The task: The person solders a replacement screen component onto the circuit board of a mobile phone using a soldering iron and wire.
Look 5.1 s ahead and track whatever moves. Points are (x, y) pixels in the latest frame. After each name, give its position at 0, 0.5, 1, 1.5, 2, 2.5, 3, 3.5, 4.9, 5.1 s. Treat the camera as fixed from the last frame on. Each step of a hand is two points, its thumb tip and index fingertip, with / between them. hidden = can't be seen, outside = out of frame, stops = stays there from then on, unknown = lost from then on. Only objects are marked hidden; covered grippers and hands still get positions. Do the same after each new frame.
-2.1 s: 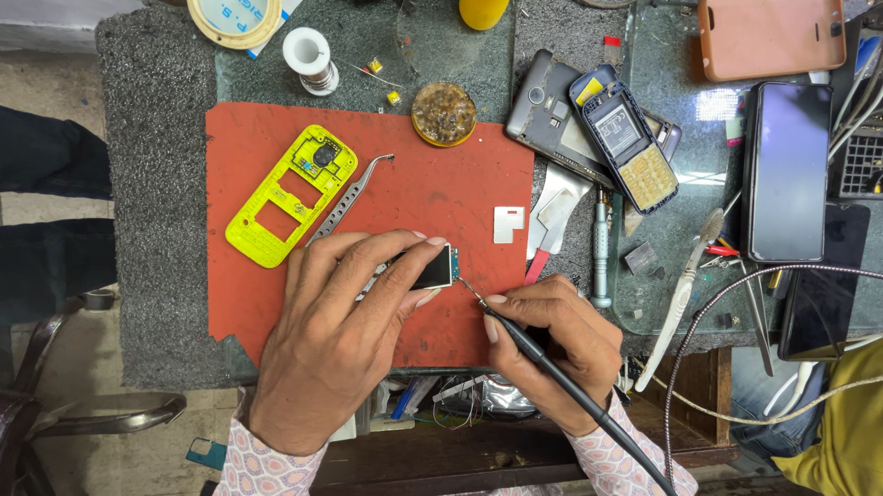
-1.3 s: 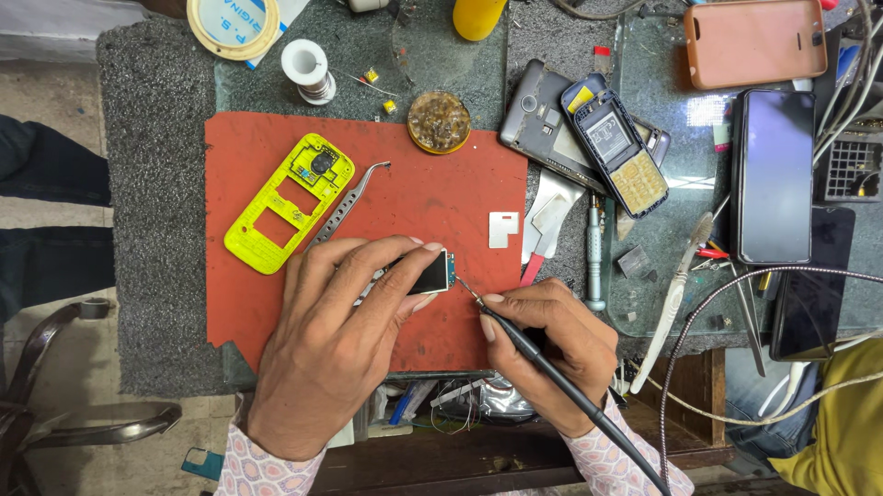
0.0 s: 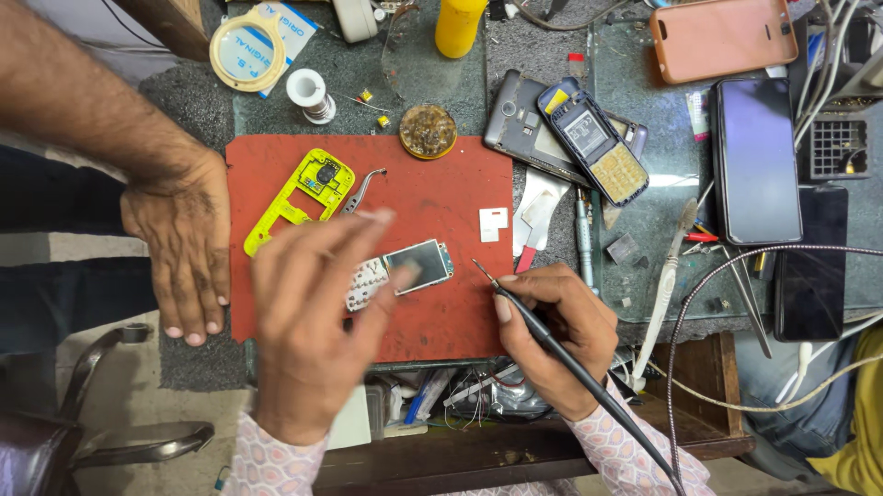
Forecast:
white spool of solder wire: (312, 96) (300, 89) (329, 111) (369, 105) (374, 74) (376, 73) (379, 75) (383, 80) (380, 86) (378, 89)
left hand: (401, 268)/(378, 210) (329, 104)/(299, 69) (385, 115)/(356, 109) (423, 132)/(402, 108) (422, 84)/(397, 61) (419, 85)/(398, 58) (419, 83)/(401, 63) (424, 86)/(406, 69) (423, 92)/(404, 80) (423, 93)/(406, 83)

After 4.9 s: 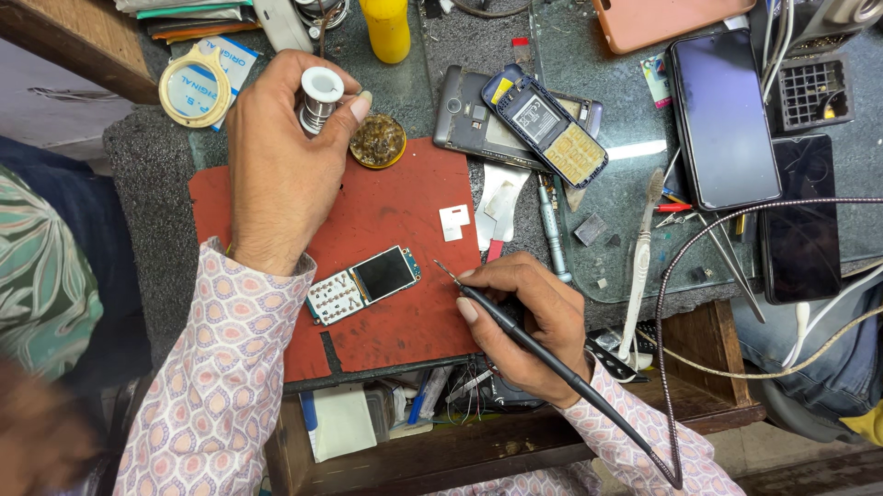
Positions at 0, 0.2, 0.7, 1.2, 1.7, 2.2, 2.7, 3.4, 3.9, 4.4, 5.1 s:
black soldering iron: (544, 357) (545, 357) (544, 356) (519, 387) (508, 402) (476, 338) (516, 372) (549, 385) (542, 382) stops
white spool of solder wire: (319, 99) (314, 103) (312, 319) (346, 368) (361, 398) (342, 392) (366, 391) (397, 399) (400, 400) (401, 401) (392, 406)
phone circuit board with screen and keypad: (362, 285) (362, 285) (362, 285) (362, 285) (362, 285) (362, 285) (357, 306) (363, 307) stops
left hand: (363, 99)/(341, 90) (360, 100)/(340, 93) (363, 294)/(342, 283) (394, 350)/(374, 342) (407, 363)/(397, 349) (386, 354)/(372, 341) (399, 340)/(383, 328) (418, 343)/(406, 335) (417, 341)/(407, 336) (420, 347)/(410, 337) (414, 348)/(396, 341)
right hand: (467, 302)/(472, 281) (468, 302)/(473, 281) (472, 298)/(473, 271) (430, 360)/(444, 310) (431, 362)/(437, 336) (417, 326)/(405, 259) (471, 319)/(456, 280) (475, 342)/(478, 318) (466, 340)/(472, 319) stops

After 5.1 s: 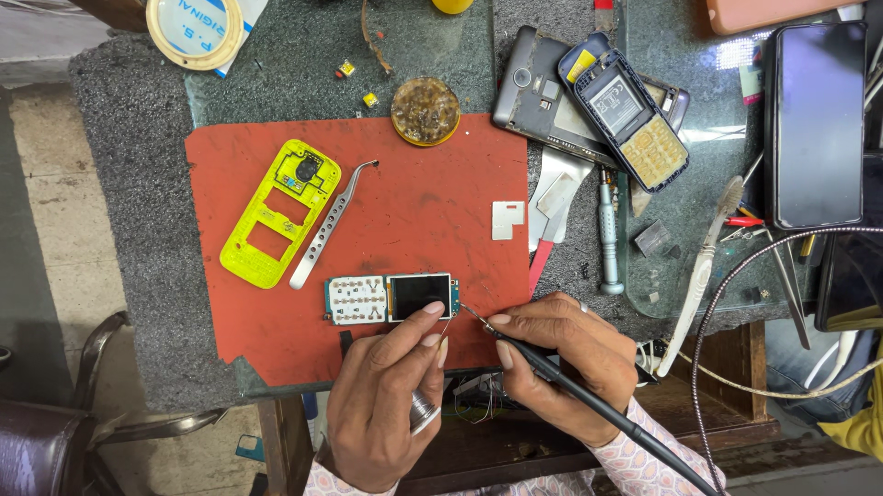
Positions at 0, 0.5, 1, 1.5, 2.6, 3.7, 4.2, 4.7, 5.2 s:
white spool of solder wire: (419, 411) (422, 409) (422, 409) (425, 411) (436, 405) stops

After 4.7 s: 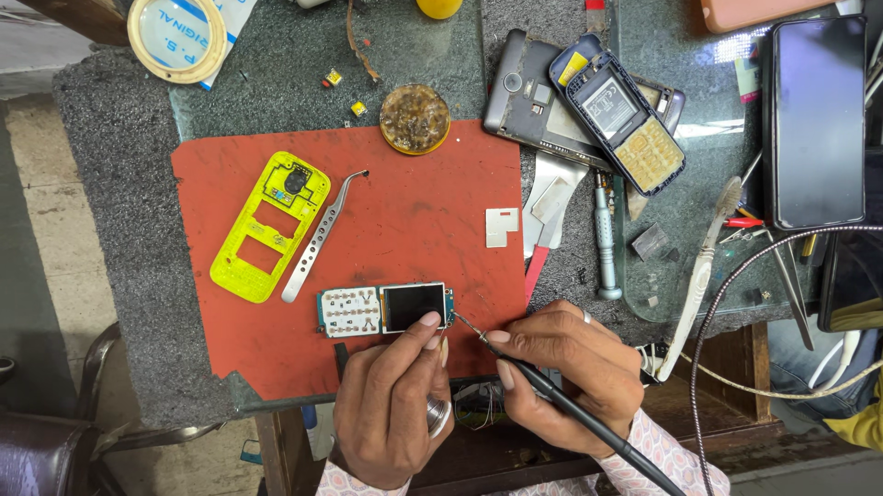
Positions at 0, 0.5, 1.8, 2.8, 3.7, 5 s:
black soldering iron: (574, 411) (573, 410) (572, 409) (571, 409) (568, 411) (554, 418)

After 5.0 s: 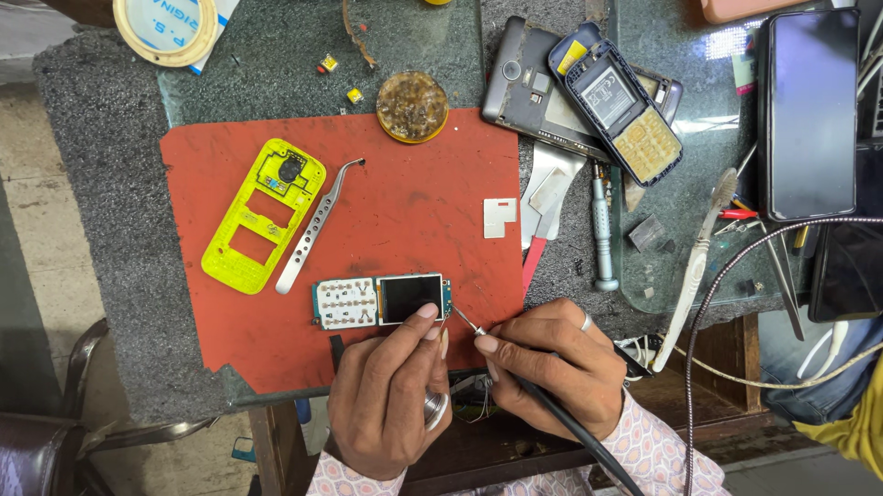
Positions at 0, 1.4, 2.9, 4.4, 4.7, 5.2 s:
black soldering iron: (552, 408) (555, 407) (568, 405) (566, 398) (579, 405) (604, 415)
white spool of solder wire: (433, 409) (434, 409) (437, 408) (439, 407) (436, 410) (389, 239)
left hand: (438, 332)/(431, 326) (439, 333)/(431, 329) (438, 333)/(434, 329) (439, 332)/(435, 330) (441, 344)/(434, 337) (463, 223)/(387, 205)
right hand: (491, 357)/(488, 338) (491, 357)/(488, 336) (505, 352)/(512, 335) (502, 346)/(509, 329) (514, 350)/(522, 331) (543, 334)/(567, 317)

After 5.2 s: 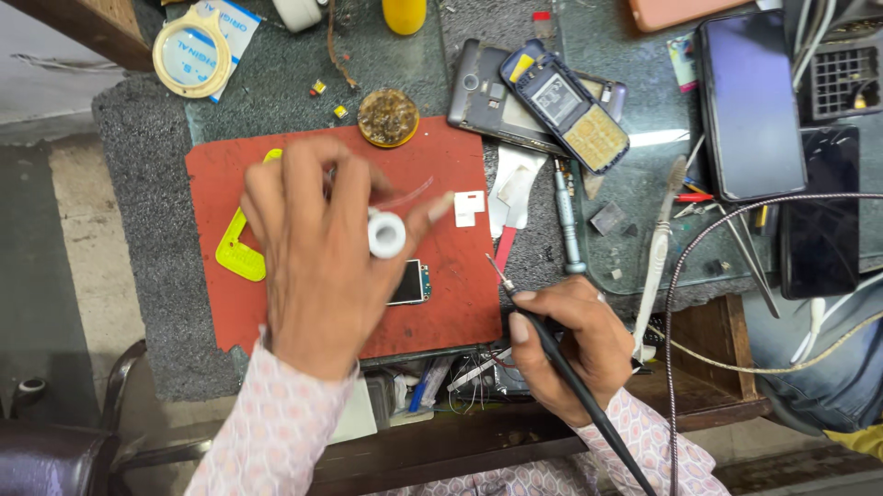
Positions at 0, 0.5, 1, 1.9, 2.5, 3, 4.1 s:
black soldering iron: (573, 383) (553, 387) (530, 393) (543, 380) stops
white spool of solder wire: (382, 233) (327, 218) stops
phone circuit board with screen and keypad: (400, 282) (400, 282) (378, 284) stops
left hand: (439, 211)/(373, 196) (420, 310)/(370, 254) (402, 315)/(393, 258) (386, 309)/(411, 260) stops
right hand: (518, 313)/(537, 296) (499, 339)/(512, 315) (485, 348)/(492, 332) (488, 351)/(491, 344) (485, 357)/(489, 348) (485, 356)/(492, 351) (492, 350)/(494, 339)

